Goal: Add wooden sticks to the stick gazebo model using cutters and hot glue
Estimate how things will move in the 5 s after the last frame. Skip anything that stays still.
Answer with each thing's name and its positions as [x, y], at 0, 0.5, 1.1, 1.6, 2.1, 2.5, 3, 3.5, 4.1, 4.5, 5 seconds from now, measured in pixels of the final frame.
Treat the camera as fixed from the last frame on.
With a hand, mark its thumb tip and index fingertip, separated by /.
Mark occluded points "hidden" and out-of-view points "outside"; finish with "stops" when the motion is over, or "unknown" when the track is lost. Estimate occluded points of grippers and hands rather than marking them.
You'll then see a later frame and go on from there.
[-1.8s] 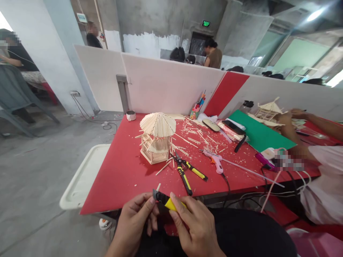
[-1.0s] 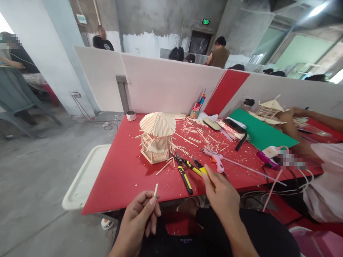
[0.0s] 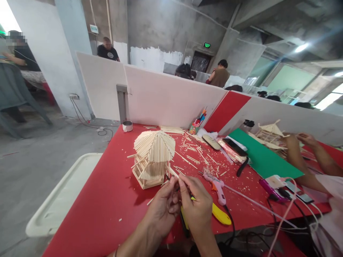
pink hot glue gun: [217, 186] [217, 186] [216, 181] [191, 167] [189, 163] [189, 163] [189, 162] [190, 163] [219, 183] [219, 188] [219, 188]
short wooden stick: [174, 173] [174, 170] [178, 194] [171, 183] [169, 180] [168, 180] [167, 180] [167, 181] [173, 183] [177, 183] [176, 173]
left hand: [175, 179]/[176, 181] [174, 174]/[176, 176] [184, 194]/[183, 193] [177, 188]/[175, 187] [175, 187]/[172, 187] [174, 186]/[171, 186] [173, 186]/[171, 188] [171, 184]/[168, 189] [180, 189]/[176, 194] [179, 183]/[177, 185] [175, 178]/[176, 182]
right hand: [184, 184]/[178, 178] [185, 178]/[179, 173] [219, 189]/[221, 187] [199, 178]/[197, 168] [194, 173]/[193, 163] [194, 174]/[193, 163] [196, 173]/[195, 163] [195, 174]/[194, 163] [221, 190]/[220, 186] [190, 194]/[188, 186] [184, 181]/[180, 178]

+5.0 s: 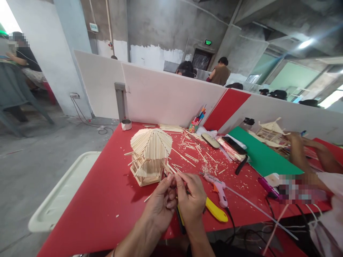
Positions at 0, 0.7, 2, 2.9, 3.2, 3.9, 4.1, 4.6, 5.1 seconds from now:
left hand: [172, 176]/[172, 179] [169, 166]/[173, 168] [170, 166]/[172, 168] [169, 165]/[172, 170] stops
right hand: [180, 178]/[176, 175] [175, 173]/[172, 170] [174, 175]/[172, 171] stops

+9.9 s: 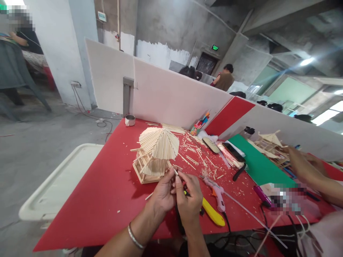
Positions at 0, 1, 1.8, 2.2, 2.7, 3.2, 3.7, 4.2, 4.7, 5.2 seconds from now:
short wooden stick: [175, 171] [175, 172] [175, 171] [175, 172] [169, 173] [165, 172] [165, 171] [165, 169] [166, 168] [176, 175]
left hand: [176, 167]/[176, 171] [176, 169]/[175, 174] [176, 169]/[176, 174] [176, 167]/[177, 172] [170, 170]/[170, 173] [166, 171]/[165, 174] [167, 171]/[167, 174] [168, 171]/[169, 171] [168, 172]/[169, 171] [168, 180]/[171, 174]
right hand: [180, 181]/[178, 173] [178, 179]/[178, 173] [180, 181]/[179, 173] [183, 183]/[181, 174] [185, 183]/[182, 175] [184, 183]/[181, 176] [182, 185]/[179, 177] [172, 182]/[172, 175] [174, 179]/[171, 174] [183, 187]/[181, 183]

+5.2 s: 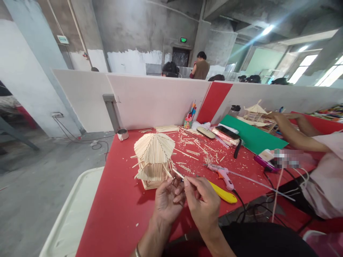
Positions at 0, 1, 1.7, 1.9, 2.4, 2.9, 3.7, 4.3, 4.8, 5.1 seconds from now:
short wooden stick: [178, 174] [168, 171] [166, 171] [166, 170] [166, 171] [166, 171] [165, 172] [167, 175] stops
left hand: [174, 180]/[175, 174] [170, 173]/[172, 172] stops
right hand: [188, 183]/[185, 179] [177, 181]/[173, 177] [174, 180]/[172, 178] [174, 181]/[172, 179] [174, 181]/[172, 179] [174, 181]/[172, 179] [173, 181]/[171, 179] [177, 185]/[172, 178] stops

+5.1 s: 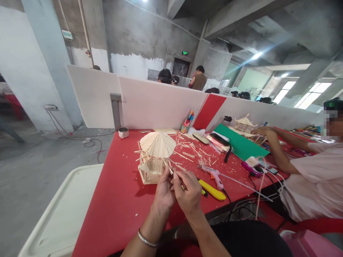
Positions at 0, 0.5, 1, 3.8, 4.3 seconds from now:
pink hot glue gun: [213, 174] [212, 172] [214, 172] [242, 182] [211, 176]
short wooden stick: [170, 170] [167, 169] [168, 165] [173, 189] [171, 190]
left hand: [170, 166]/[171, 169] [168, 167]/[168, 170] [170, 166]/[169, 167] [174, 193]/[176, 194] [174, 196]/[172, 200]
right hand: [177, 175]/[174, 172] [215, 176]/[215, 173] [217, 179]/[220, 179] [237, 193]/[233, 190] [208, 186]/[211, 180]

